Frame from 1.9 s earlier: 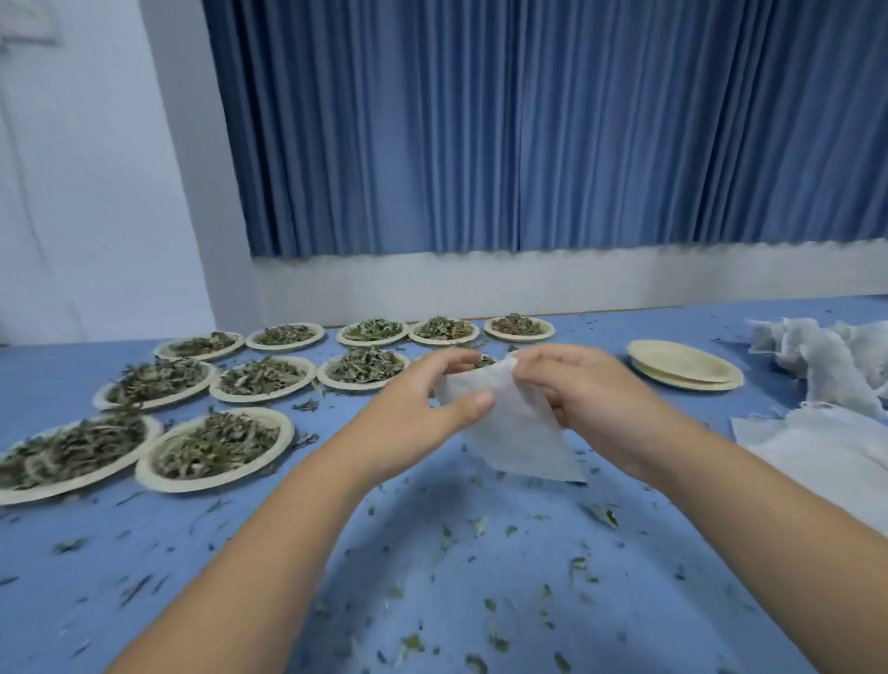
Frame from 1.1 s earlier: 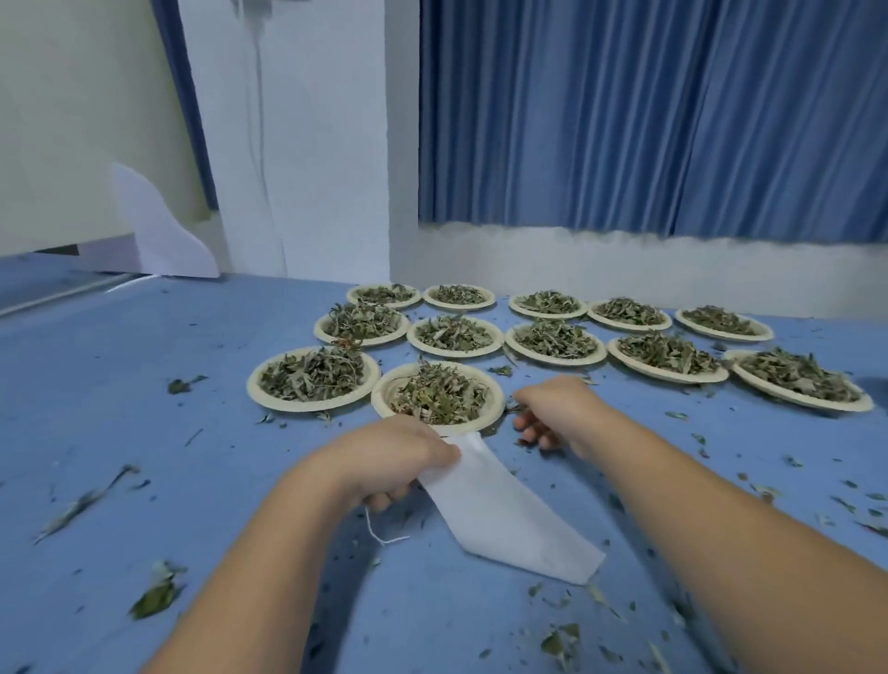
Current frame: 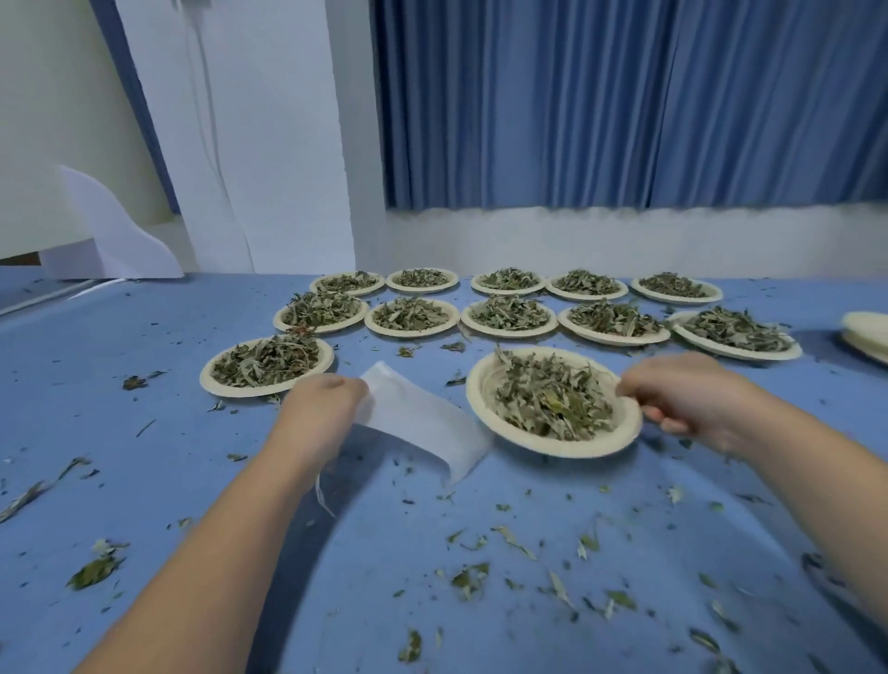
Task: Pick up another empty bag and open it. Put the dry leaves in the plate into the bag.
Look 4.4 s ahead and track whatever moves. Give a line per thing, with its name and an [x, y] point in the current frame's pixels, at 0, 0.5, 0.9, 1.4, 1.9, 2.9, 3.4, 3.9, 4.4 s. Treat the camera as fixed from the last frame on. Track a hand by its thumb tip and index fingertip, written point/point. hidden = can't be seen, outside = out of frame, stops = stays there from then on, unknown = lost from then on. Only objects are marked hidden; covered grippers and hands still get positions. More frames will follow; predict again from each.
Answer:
white drawstring bag: [420, 420] [453, 324] [529, 357] [518, 379] [520, 375] [538, 374] [531, 377] [531, 388] [533, 391]
paper plate of dry leaves: [554, 402] [616, 495] [619, 504] stops
left hand: [358, 385]/[355, 404] [427, 297]/[428, 326] [505, 347]/[504, 369] [519, 362]/[516, 384] [503, 360]/[503, 378] [522, 358]/[540, 364] [503, 356]/[512, 366] [506, 365]/[515, 375] [508, 369]/[518, 378]
right hand: [619, 398]/[628, 400] [671, 464]/[662, 460] [628, 362]/[626, 373] [524, 355]/[524, 342] [538, 375]/[518, 346] [549, 376]/[534, 354] [553, 429]/[561, 422] [553, 465]/[523, 441] [590, 453]/[533, 427]

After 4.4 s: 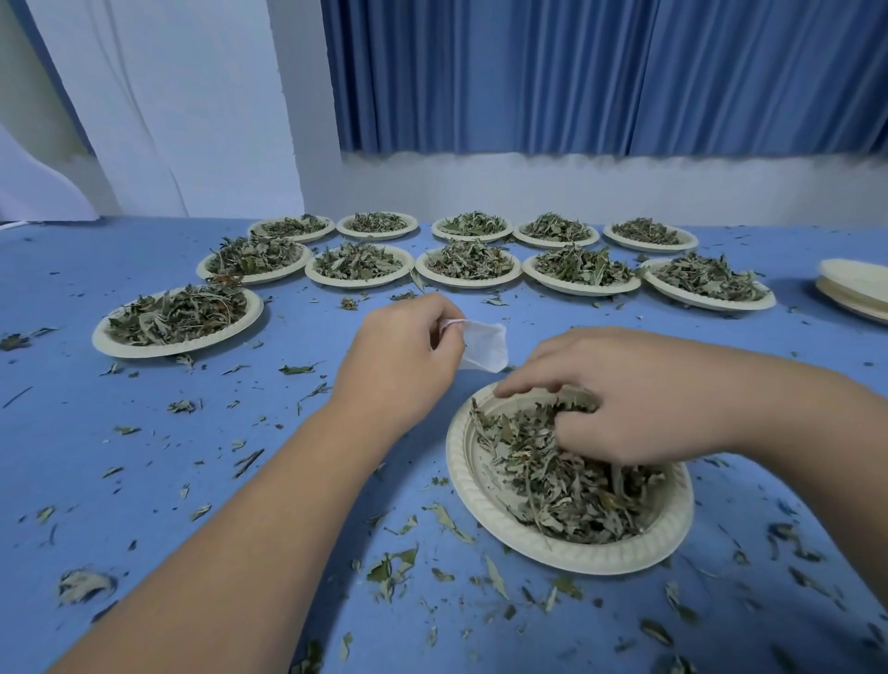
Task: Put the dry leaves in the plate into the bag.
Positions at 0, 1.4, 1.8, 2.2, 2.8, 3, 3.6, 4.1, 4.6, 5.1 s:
white drawstring bag: [480, 346] [496, 357] [513, 352] [520, 345] [524, 352] [523, 351] [510, 341] [504, 340] [505, 339] [526, 347]
clump of dry leaves: [555, 424] [560, 404] [551, 388] [542, 389] [538, 388] [537, 387] [549, 386] [538, 390] [535, 399] [534, 399]
left hand: [453, 321]/[463, 332] [471, 327]/[480, 339] [504, 345]/[512, 356] [514, 349]/[526, 372] [515, 353]/[526, 370] [513, 353]/[525, 366] [515, 360]/[537, 364] [514, 354]/[526, 377] [520, 357]/[539, 377] [525, 354]/[550, 371]
right hand: [539, 418]/[476, 389] [546, 386]/[530, 381] [540, 369]/[532, 363] [522, 373]/[527, 349] [552, 405]/[557, 382] [555, 404]/[558, 370] [524, 396]/[535, 372] [525, 417]/[522, 365] [526, 384]/[527, 384] [530, 381]/[533, 372]

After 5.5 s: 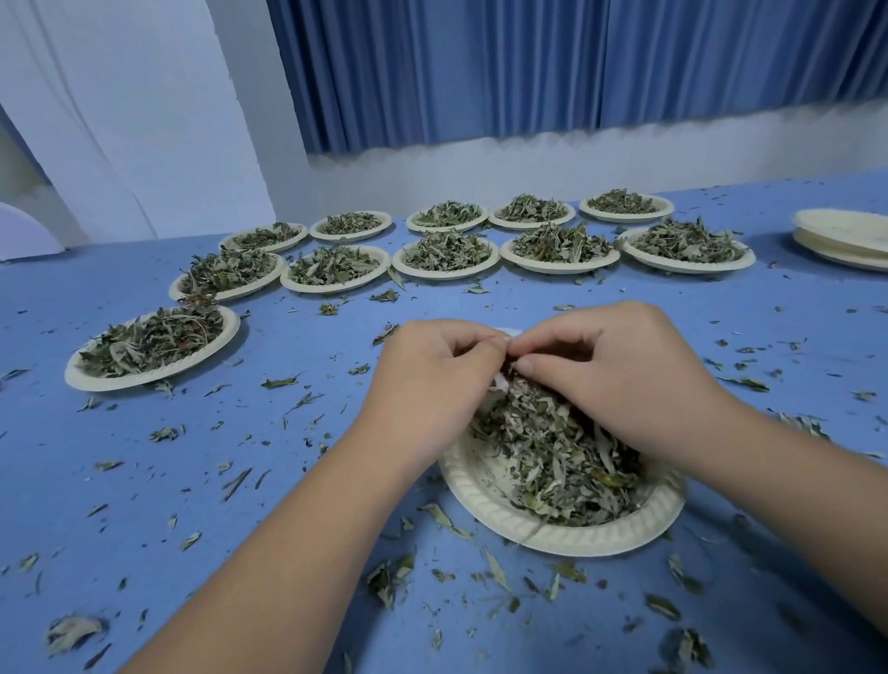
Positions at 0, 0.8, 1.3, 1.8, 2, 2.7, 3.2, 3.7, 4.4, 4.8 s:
white drawstring bag: [504, 338] [513, 345] [512, 335] [519, 329] [515, 379] [492, 367] [505, 364] [518, 374] [482, 367] [493, 371]
clump of dry leaves: [516, 385] [524, 395] [530, 379] [537, 366] [535, 368] [517, 354] [522, 347] [520, 346] [516, 345] [524, 346]
left hand: [499, 337]/[529, 350] [497, 340]/[517, 359] [503, 340]/[527, 347] [513, 332]/[543, 333] [515, 336]/[552, 341] [495, 319]/[515, 323] [508, 324]/[524, 328] [525, 329]/[552, 331] [481, 311]/[500, 315] [484, 313]/[506, 315]
right hand: [510, 364]/[498, 354] [503, 423]/[505, 368] [524, 375]/[511, 356] [518, 354]/[534, 334] [518, 359]/[523, 353] [519, 348]/[511, 329] [519, 362]/[519, 318] [513, 355]/[521, 354] [531, 382]/[517, 313] [495, 397]/[490, 307]

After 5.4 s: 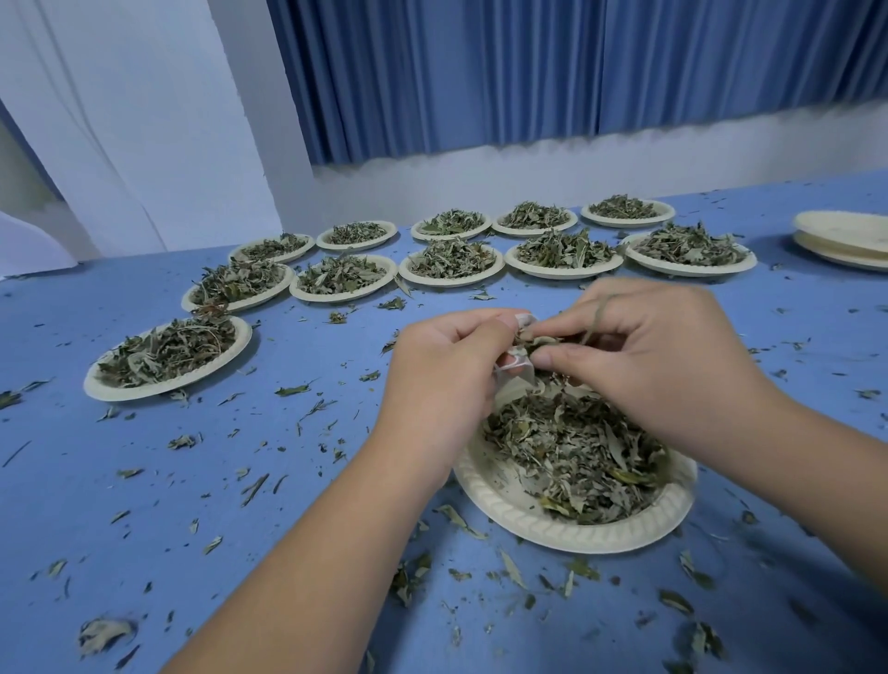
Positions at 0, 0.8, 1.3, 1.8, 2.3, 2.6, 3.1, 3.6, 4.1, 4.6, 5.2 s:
white drawstring bag: [512, 372] [519, 366] [508, 352] [508, 361] [493, 360] [495, 356] [512, 354] [521, 356] [514, 358] [517, 352] [503, 349]
clump of dry leaves: [534, 346] [534, 350] [525, 341] [530, 344] [512, 344] [515, 336] [520, 330] [523, 327] [519, 318] [517, 318] [499, 326]
left hand: [509, 325]/[530, 324] [516, 331]/[539, 334] [501, 321]/[524, 323] [504, 316]/[532, 320] [484, 312]/[506, 315] [482, 313]/[503, 313] [496, 315]/[515, 320] [497, 318]/[523, 315] [493, 311]/[525, 309] [489, 305]/[523, 304] [471, 295]/[511, 303]
right hand: [526, 359]/[518, 327] [530, 350]/[516, 358] [513, 353]/[528, 314] [504, 355]/[497, 338] [500, 325]/[495, 310] [507, 376]/[499, 310] [526, 351]/[519, 323] [514, 358]/[546, 325] [500, 348]/[493, 340] [501, 350]/[485, 333] [502, 314]/[516, 331]

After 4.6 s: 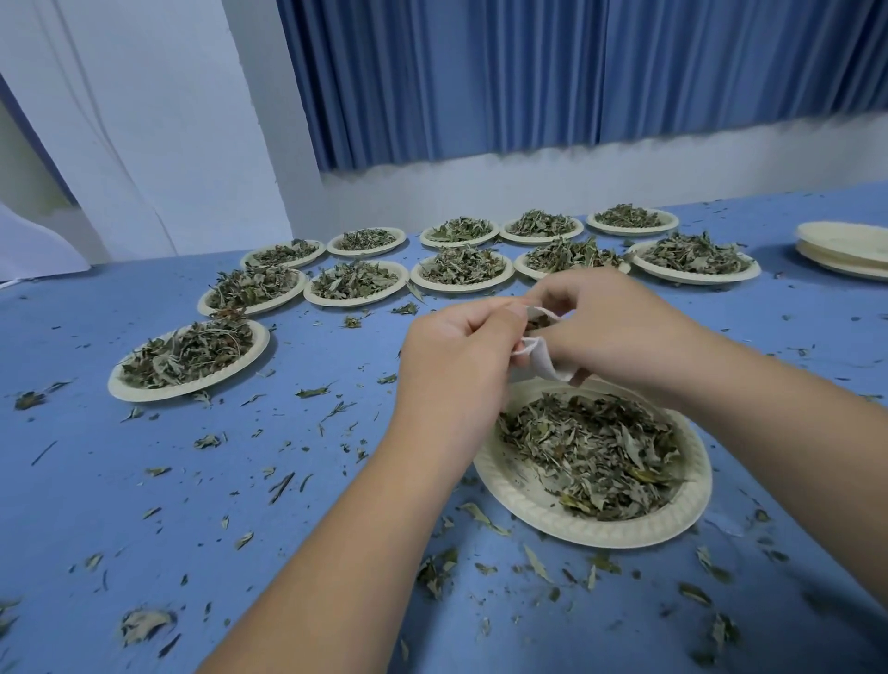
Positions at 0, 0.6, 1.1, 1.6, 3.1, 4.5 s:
white drawstring bag: [538, 356] [526, 353] [499, 322] [518, 353] [541, 371] [533, 380]
clump of dry leaves: [538, 324] [522, 331] [483, 308] hidden hidden hidden
clump of dry leaves: hidden hidden [633, 451] [602, 462] [601, 387] [578, 362]
left hand: [512, 310]/[545, 310] [495, 301]/[534, 309] [468, 283]/[499, 276] [490, 313]/[510, 313] [525, 321]/[552, 320] [526, 324]/[558, 331]
right hand: [522, 354]/[507, 337] [526, 319]/[538, 336] [580, 485]/[597, 438] [553, 500]/[574, 461] [564, 373]/[582, 382] [539, 361]/[528, 337]

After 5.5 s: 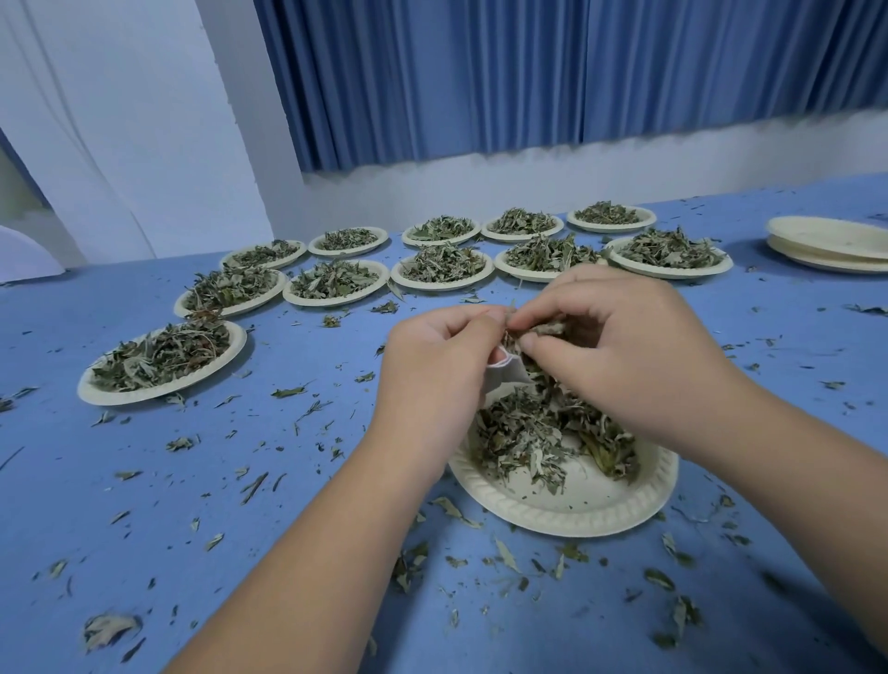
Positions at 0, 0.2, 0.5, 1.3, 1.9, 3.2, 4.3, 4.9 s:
white drawstring bag: [506, 368] [511, 372] [513, 371] [514, 370] [522, 370] [507, 365] [514, 362] [527, 371]
right hand: [517, 340]/[501, 329] [522, 336]/[513, 330] [517, 344]/[506, 334] [515, 339]/[530, 341] [515, 335]/[566, 308] [532, 325]/[530, 326] [526, 346]/[528, 329] [519, 348]/[527, 341]

